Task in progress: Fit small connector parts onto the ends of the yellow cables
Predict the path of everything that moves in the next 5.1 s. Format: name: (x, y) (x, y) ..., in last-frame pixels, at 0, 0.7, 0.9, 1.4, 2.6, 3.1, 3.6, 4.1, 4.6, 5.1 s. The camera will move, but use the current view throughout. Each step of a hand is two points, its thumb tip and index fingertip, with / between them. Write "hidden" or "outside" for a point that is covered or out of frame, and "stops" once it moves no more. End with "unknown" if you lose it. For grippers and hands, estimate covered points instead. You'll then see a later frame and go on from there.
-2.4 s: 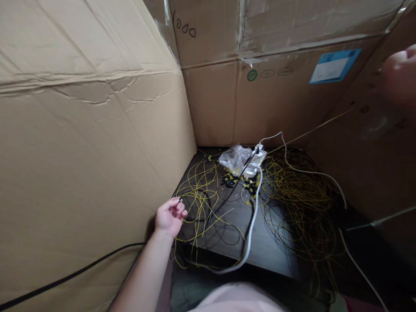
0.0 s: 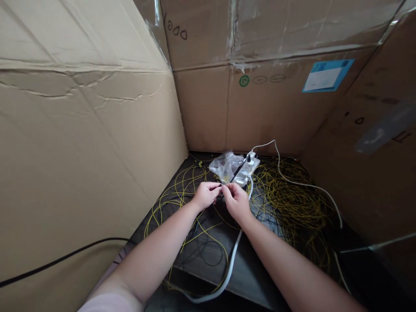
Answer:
small black connector part: (220, 185) (221, 186) (221, 186) (221, 185) (207, 172) (210, 175) (214, 178) stops
left hand: (224, 188)/(225, 191) (223, 188)/(225, 189) (222, 187)/(224, 187) (222, 186)/(224, 183) (205, 173)/(207, 172) (209, 176)/(212, 174) (214, 179)/(217, 178) stops
right hand: (223, 187)/(222, 189) (224, 186)/(223, 191) (224, 186)/(223, 191) (224, 186)/(223, 190) (234, 184)/(232, 187) (229, 192)/(225, 191) (227, 191)/(224, 192) (229, 191)/(226, 190) (226, 187)/(222, 182) (226, 188)/(221, 184)

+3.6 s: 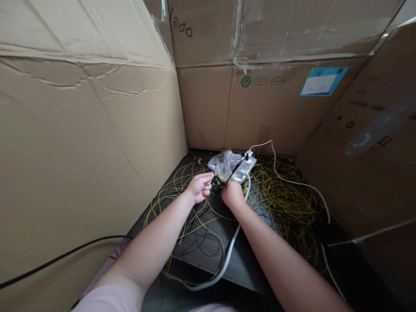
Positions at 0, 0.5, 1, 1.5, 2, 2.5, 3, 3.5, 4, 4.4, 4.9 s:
small black connector part: (214, 174) (215, 175) (217, 175) (217, 175) (218, 175) (220, 178) (220, 179) (220, 179) (222, 181) (221, 180) (217, 176)
small yellow connector cap: hidden (226, 183) (224, 178) (222, 177) (222, 177) (222, 177) (223, 178) (221, 180) (223, 181) (223, 179) (218, 175)
left hand: (214, 175)/(217, 174) (216, 176)/(218, 176) (217, 176)/(219, 176) (217, 176)/(219, 176) (218, 177)/(220, 177) (221, 180)/(224, 179) (220, 180)/(224, 180) (221, 182)/(226, 185) (222, 184)/(228, 184) (221, 182)/(225, 178) (218, 178)/(219, 174)
right hand: (226, 187)/(223, 189) (228, 187)/(224, 187) (226, 183)/(222, 178) (225, 183)/(221, 179) (224, 183)/(221, 180) (225, 183)/(221, 179) (226, 183)/(222, 181) (225, 184)/(221, 183) (224, 184)/(222, 183) (225, 181)/(222, 179) (229, 180)/(226, 181)

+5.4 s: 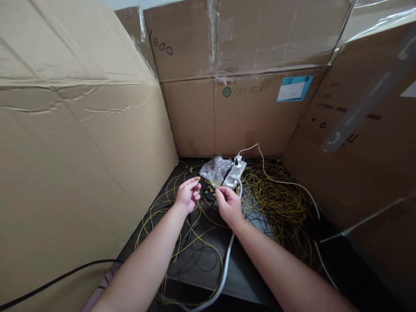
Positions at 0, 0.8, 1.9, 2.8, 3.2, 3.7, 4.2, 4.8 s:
yellow cable: (202, 239) (191, 189) (175, 222) (178, 217) (178, 216) (179, 209) (182, 213) hidden
small black connector part: (198, 180) (162, 137) (146, 115) (186, 159) (183, 163) (184, 164) hidden hidden
small yellow connector cap: (197, 179) (159, 131) (145, 112) (186, 158) (183, 162) (184, 163) hidden hidden
left hand: (199, 182)/(199, 178) (166, 145)/(162, 130) (149, 116)/(146, 109) (187, 163)/(187, 157) (184, 167)/(183, 162) (184, 166)/(184, 162) (204, 157)/(205, 153) (203, 172)/(208, 169)
right hand: (217, 191)/(215, 192) (206, 199)/(202, 198) outside (200, 265)/(193, 246) (235, 254)/(229, 246) (255, 236)/(251, 234) (300, 169)/(299, 168) (267, 154)/(264, 154)

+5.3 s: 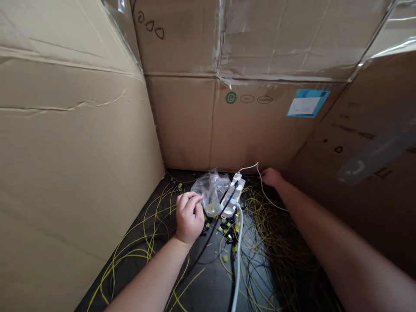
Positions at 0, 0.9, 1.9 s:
yellow cable: hidden (267, 192) (290, 169)
right hand: (259, 178)/(260, 178) (265, 172)/(263, 171) (334, 110)/(315, 127)

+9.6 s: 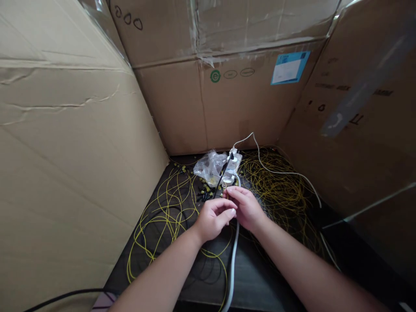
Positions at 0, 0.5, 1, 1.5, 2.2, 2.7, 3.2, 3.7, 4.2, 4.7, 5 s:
left hand: (236, 210)/(238, 210) (218, 190)/(219, 189) (213, 188)/(218, 187) (225, 200)/(227, 211) (228, 208)/(231, 214) (228, 208)/(231, 215) (229, 214)/(231, 220) (231, 217)/(233, 225) (227, 201)/(231, 208) (226, 198)/(227, 204) (226, 196)/(228, 202)
right hand: (228, 189)/(226, 193) (224, 194)/(221, 197) (219, 201)/(217, 208) (230, 189)/(223, 195) (226, 192)/(222, 195) (226, 198)/(223, 204) (228, 193)/(223, 196) (229, 193)/(223, 196) (226, 194)/(228, 205) (226, 193)/(226, 203) (225, 193)/(225, 201)

